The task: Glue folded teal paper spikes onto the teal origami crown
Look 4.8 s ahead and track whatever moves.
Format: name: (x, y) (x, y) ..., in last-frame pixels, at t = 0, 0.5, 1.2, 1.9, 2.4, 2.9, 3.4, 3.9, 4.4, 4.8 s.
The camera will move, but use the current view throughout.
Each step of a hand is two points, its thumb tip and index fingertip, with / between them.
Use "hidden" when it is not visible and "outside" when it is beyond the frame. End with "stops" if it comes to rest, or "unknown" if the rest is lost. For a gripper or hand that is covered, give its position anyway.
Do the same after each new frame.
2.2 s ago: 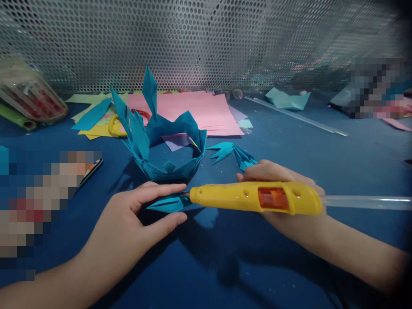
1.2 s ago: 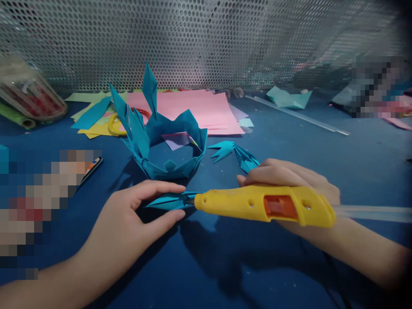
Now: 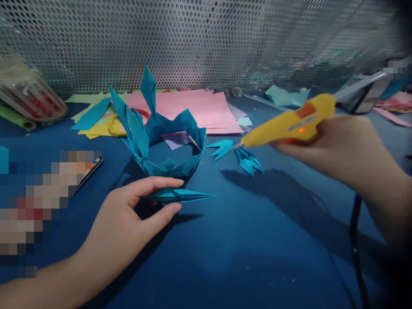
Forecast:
yellow hot glue gun: (295, 125) (309, 129) (307, 138) stops
folded teal paper spike: (178, 196) (182, 201) (189, 208) (190, 213) (194, 226) (196, 229) (196, 221) (203, 234) (200, 231) (201, 228)
left hand: (181, 201)/(180, 186) (182, 205)/(185, 191) (188, 214)/(196, 199) (194, 223)/(198, 205) (196, 229)/(198, 236) (192, 232)/(196, 250) (196, 225)/(198, 235) (193, 225)/(189, 261) (205, 241)/(199, 249) (200, 234)/(191, 255)
right hand: (272, 134)/(299, 145) (282, 133)/(316, 144) (202, 228)/(197, 206) (203, 223)/(200, 218) (205, 232)/(197, 235) (195, 239)/(195, 234) (193, 235)/(209, 232) (198, 260)/(209, 247) (198, 256)/(218, 254) (195, 254)/(211, 255)

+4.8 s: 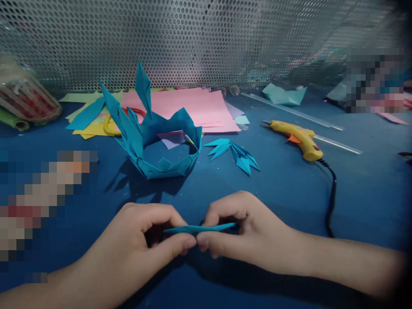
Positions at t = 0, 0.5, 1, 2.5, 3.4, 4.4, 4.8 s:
folded teal paper spike: (196, 228) (185, 216) (188, 209) (189, 224) (189, 214) (187, 203) (187, 214)
left hand: (195, 234)/(186, 255) (194, 229)/(192, 213) (184, 212)/(183, 219) (180, 220)/(190, 212) (185, 214)/(181, 225) (168, 193)/(186, 186) (175, 202)/(187, 194)
right hand: (189, 254)/(206, 254) (200, 226)/(187, 220) (194, 219)/(193, 212) (202, 225)/(198, 228) (199, 221)/(220, 234) (215, 187)/(224, 215) (205, 201)/(212, 221)

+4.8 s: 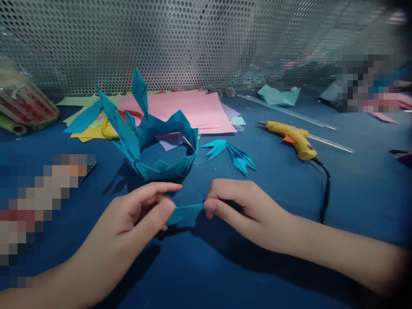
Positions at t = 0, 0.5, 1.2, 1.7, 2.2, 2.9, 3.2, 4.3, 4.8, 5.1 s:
yellow hot glue gun: (294, 136) (294, 136) (295, 103) (273, 133) (254, 157) (248, 162) (250, 161) (254, 158) (254, 159) (254, 162)
folded teal paper spike: (184, 215) (172, 203) (169, 195) (174, 197) stops
left hand: (172, 203)/(185, 195) (176, 206)/(168, 203) (177, 191)/(166, 219) (180, 199)/(167, 219) (187, 202)/(168, 219) stops
right hand: (202, 202)/(210, 221) (282, 140)/(311, 144) (287, 126)/(286, 121) (256, 149)/(273, 154) (245, 160)/(243, 163) (241, 163)/(246, 172) (242, 163)/(247, 171) (249, 155)/(249, 164) (244, 159)/(249, 165) (244, 162)/(247, 163)

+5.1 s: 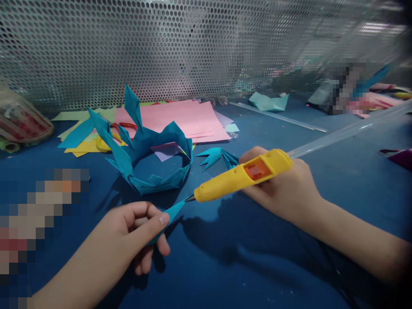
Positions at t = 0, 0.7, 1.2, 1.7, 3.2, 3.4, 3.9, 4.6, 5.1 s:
yellow hot glue gun: (247, 174) (250, 188) (252, 183) (250, 186) (250, 192) (250, 191) (251, 193) (253, 188) (252, 184)
right hand: (238, 173)/(241, 172) (236, 177)/(242, 179) (239, 171)/(243, 174) (237, 174)/(243, 178) (236, 176)/(243, 180) (235, 176)/(241, 180) (237, 177)/(244, 182) (246, 173)/(246, 179) (243, 172)/(246, 176)

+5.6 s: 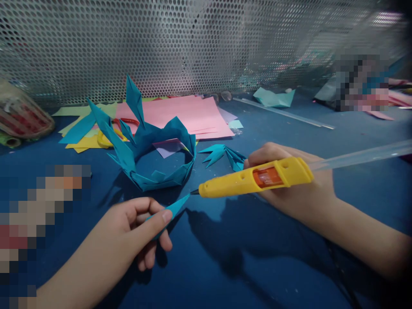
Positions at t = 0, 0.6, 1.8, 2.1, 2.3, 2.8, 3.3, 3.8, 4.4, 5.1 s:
yellow hot glue gun: (258, 179) (260, 178) hidden hidden hidden hidden (247, 158) (242, 161) (241, 161) (258, 132)
left hand: (183, 213)/(164, 233) (183, 215)/(164, 234) (182, 214)/(166, 225) (183, 216)/(164, 226) (182, 215)/(165, 225) (183, 217)/(164, 226) (182, 213)/(165, 225) (182, 213)/(167, 222) (182, 217)/(171, 227) (183, 214)/(170, 226)

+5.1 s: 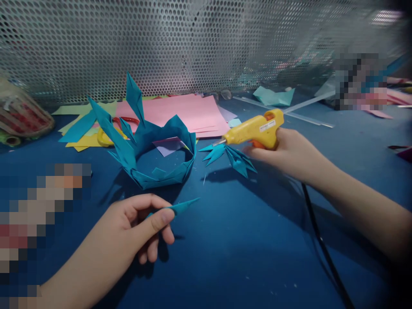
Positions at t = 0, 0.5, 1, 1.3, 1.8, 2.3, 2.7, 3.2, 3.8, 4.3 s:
yellow hot glue gun: (259, 130) (282, 131) (295, 130) stops
folded teal paper spike: (176, 209) (173, 205) (173, 204) (168, 193) (162, 202) (158, 197) (169, 223) (190, 115) (186, 141) (186, 141)
left hand: (185, 211)/(172, 222) (180, 203)/(172, 219) (172, 205)/(174, 203) (165, 195)/(165, 192) (171, 204)/(166, 207) (166, 194)/(162, 203) (170, 224)/(169, 214) (157, 229)/(178, 230) (184, 231)/(192, 211) (184, 236)/(188, 207)
right hand: (246, 149)/(261, 154) (279, 135)/(292, 143) (231, 184)/(207, 172) unknown

